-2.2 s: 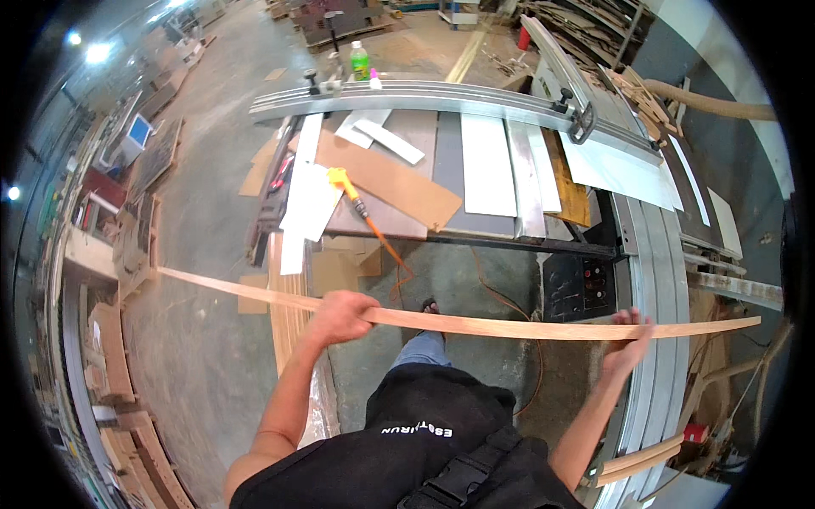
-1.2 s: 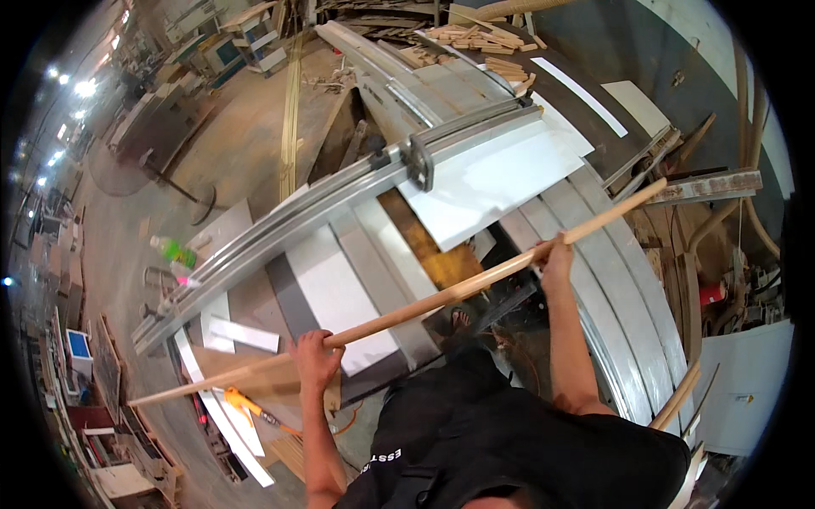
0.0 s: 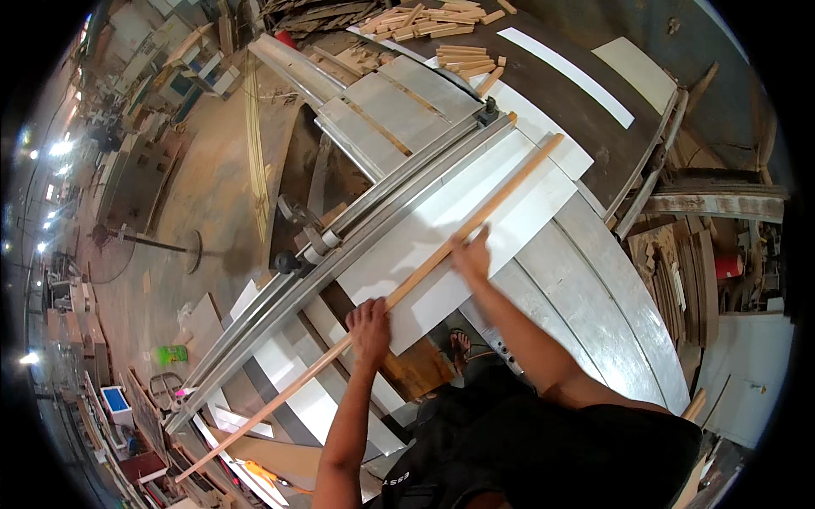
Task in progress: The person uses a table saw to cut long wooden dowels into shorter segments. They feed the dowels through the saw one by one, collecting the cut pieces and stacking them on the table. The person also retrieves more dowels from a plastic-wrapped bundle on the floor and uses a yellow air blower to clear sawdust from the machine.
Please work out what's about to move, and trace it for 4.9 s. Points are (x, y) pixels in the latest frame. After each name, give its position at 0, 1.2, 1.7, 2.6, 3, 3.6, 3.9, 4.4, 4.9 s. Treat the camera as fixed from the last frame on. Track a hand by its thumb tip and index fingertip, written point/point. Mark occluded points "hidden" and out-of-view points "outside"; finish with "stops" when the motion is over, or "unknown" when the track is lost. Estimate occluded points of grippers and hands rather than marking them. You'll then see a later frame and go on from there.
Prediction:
long wooden dowel: (359, 335) (356, 267) (359, 265) (364, 259) (366, 254) (364, 252) (360, 255) (361, 252) (365, 262)
sliding saw table with metal fence: (414, 242) (414, 242) (437, 233) (438, 230) (437, 228) (434, 227) (434, 227) (435, 224) (430, 230)
left hand: (390, 317)/(380, 296) (388, 249)/(368, 218) (390, 246)/(366, 217) (393, 240)/(368, 214) (392, 239)/(366, 213) (389, 238)/(365, 214) (389, 232)/(363, 213) (388, 230)/(364, 213) (394, 237)/(373, 218)
right hand: (453, 237)/(490, 226) (473, 170)/(492, 164) (480, 160)/(500, 156) (481, 155)/(502, 152) (479, 157)/(499, 152) (473, 157)/(494, 151) (472, 157)/(490, 155) (471, 155)/(493, 149) (480, 165)/(502, 158)

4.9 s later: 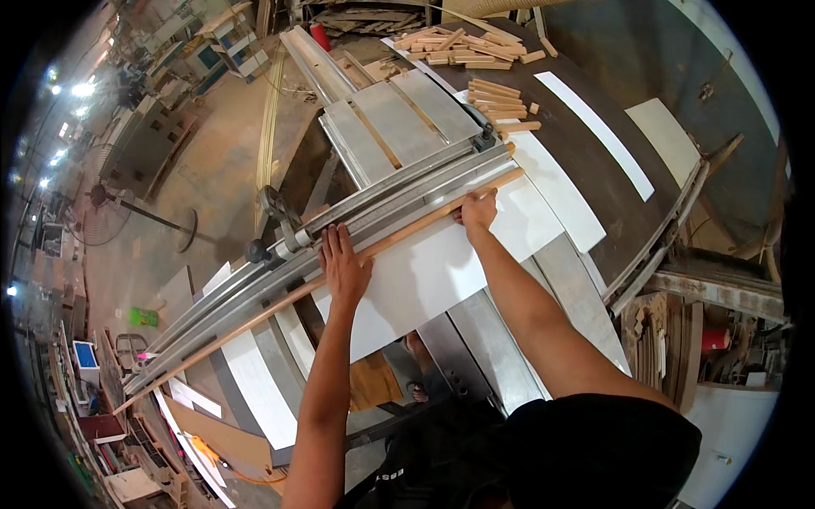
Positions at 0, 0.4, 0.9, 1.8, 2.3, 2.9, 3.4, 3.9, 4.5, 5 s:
long wooden dowel: (331, 275) (317, 355) (296, 394) (229, 489) hidden hidden (679, 180) (528, 286) (502, 255) (492, 182)
left hand: (363, 256)/(344, 233) (359, 347)/(355, 335) (273, 397)/(268, 402) (137, 497)/(151, 500) unknown
right hand: (468, 195)/(494, 190) (526, 259)/(553, 256) (557, 296)/(568, 295) (638, 188)/(646, 164) unknown

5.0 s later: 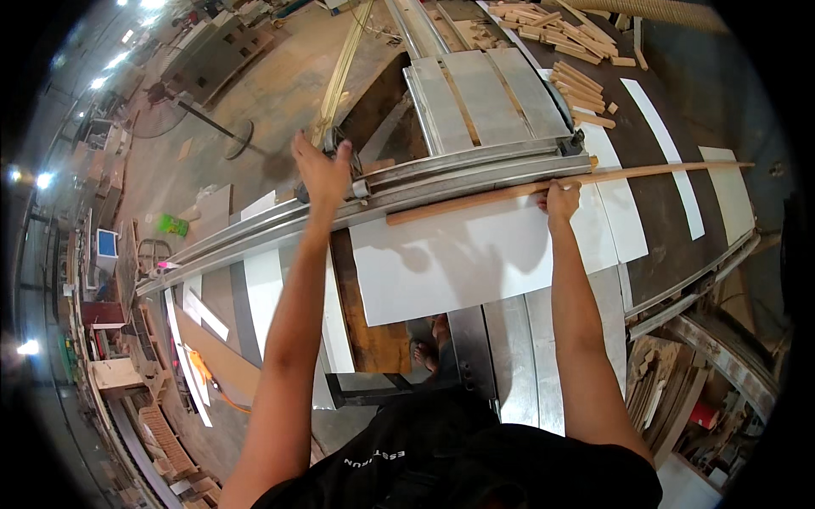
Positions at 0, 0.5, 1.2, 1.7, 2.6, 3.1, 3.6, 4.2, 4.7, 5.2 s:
metal flip stop: (339, 155) (349, 228) (353, 220) stops
sliding saw table with metal fence: (458, 242) (458, 242) (458, 242) (472, 228) (495, 223) (505, 216) stops
left hand: (340, 142)/(303, 129) (375, 254)/(358, 244) (481, 207)/(466, 157) (508, 203)/(490, 164) (513, 197)/(493, 161) (515, 199)/(494, 162) (540, 196)/(522, 162) stops
right hand: (553, 179)/(565, 182) (553, 180)/(578, 181) (542, 183)/(560, 185) (530, 184)/(554, 187) (529, 187)/(551, 189) (629, 177)/(630, 165) stops

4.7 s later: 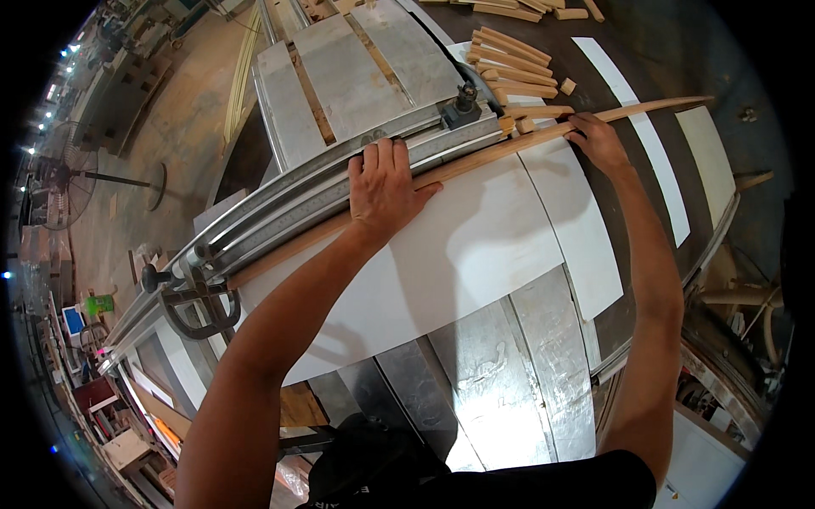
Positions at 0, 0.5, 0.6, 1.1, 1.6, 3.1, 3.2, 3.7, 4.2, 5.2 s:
long wooden dowel: (486, 155) (486, 154) (486, 154) (621, 120) (644, 153) (683, 239) (683, 256) outside hidden hidden
short wooden dowel segment: hidden hidden hidden (374, 207) (371, 201) (377, 193) (380, 196) (404, 362) (397, 363) (397, 363)
sliding saw table with metal fence: (379, 248) (379, 247) (380, 246) (380, 242) (380, 242) (355, 258) (359, 258) (347, 264) stops
left hand: (433, 190)/(400, 147) (434, 190)/(398, 148) (434, 189)/(398, 147) (431, 185)/(397, 143) (432, 182)/(401, 147) (389, 245)/(383, 210) (387, 245)/(381, 210) (392, 412)/(396, 392) unknown
right hand: (570, 135)/(571, 118) (569, 134)/(571, 117) (569, 134)/(570, 117) (572, 146)/(577, 126) (606, 208)/(613, 175) (617, 331)/(646, 286) (609, 351)/(641, 307) outside unknown

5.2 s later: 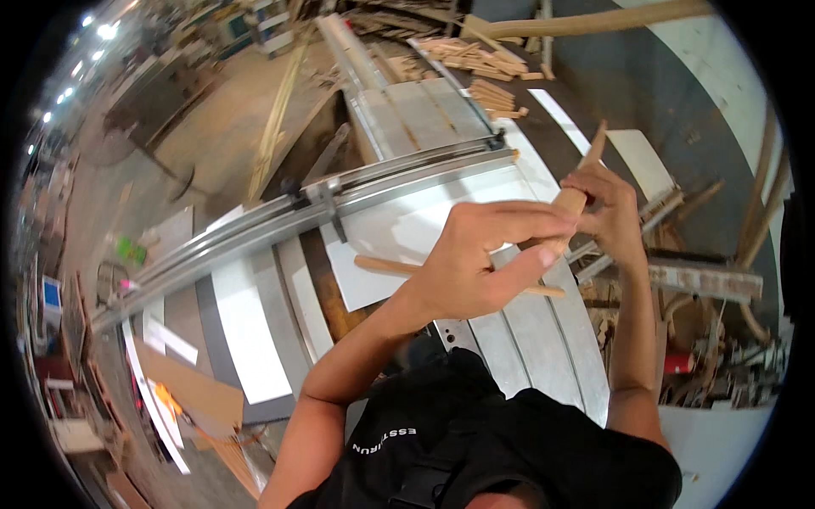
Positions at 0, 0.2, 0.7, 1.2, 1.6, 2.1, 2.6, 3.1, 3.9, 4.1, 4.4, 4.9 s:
long wooden dowel: (583, 172) (533, 180) (520, 161) (509, 164) (498, 176) (485, 179) (500, 176) stops
sliding saw table with metal fence: (420, 223) (420, 223) (420, 223) (420, 223) (420, 223) (420, 223) (433, 221) (435, 216) (448, 211) stops
left hand: (540, 252)/(563, 229) (452, 255)/(460, 230) (417, 235)/(406, 205) (411, 209)/(401, 177) (413, 207)/(404, 173) (399, 208)/(401, 175) (488, 185)/(472, 157) stops
right hand: (553, 223)/(566, 183) (489, 234)/(502, 200) (428, 227)/(427, 216) (525, 202)/(527, 190) (550, 170)/(552, 158) (539, 173)/(542, 160) (534, 173)/(538, 159) (533, 173)/(538, 160) (554, 165)/(555, 153) stops

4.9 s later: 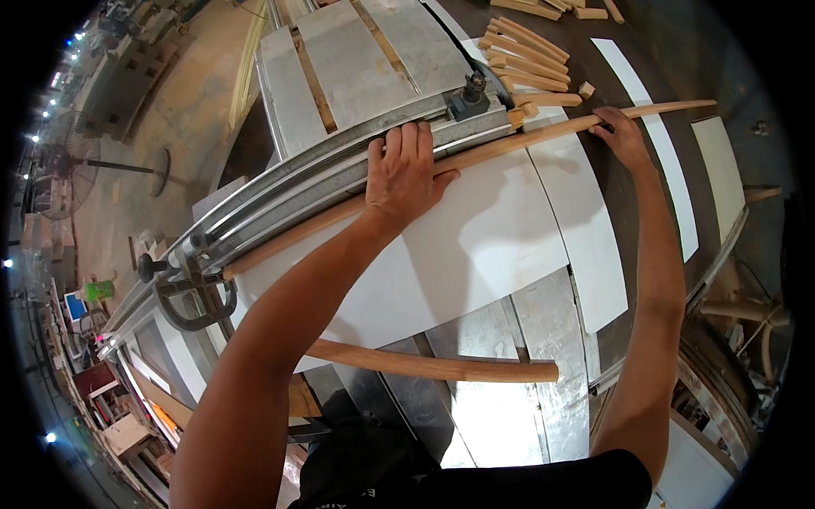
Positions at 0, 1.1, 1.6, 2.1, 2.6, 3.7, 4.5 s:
long wooden dowel: (494, 149) (641, 146) (628, 182) (612, 200) (633, 357) outside (517, 166)
short wooden dowel segment: hidden (375, 198) (360, 202) (345, 211) (367, 270) (370, 418) (370, 418)
sliding saw table with metal fence: (376, 244) (382, 248) (362, 252) (337, 258) (322, 273) stops
left hand: (453, 176)/(422, 129) (451, 173)/(422, 125) (455, 170)/(426, 121) (445, 171)/(431, 127) (425, 302)/(412, 241) outside (309, 262)/(301, 252)
right hand: (594, 128)/(596, 109) (607, 175)/(616, 148) (586, 234)/(594, 201) (573, 259)/(580, 221) (566, 401)/(620, 339) outside (453, 198)/(482, 186)

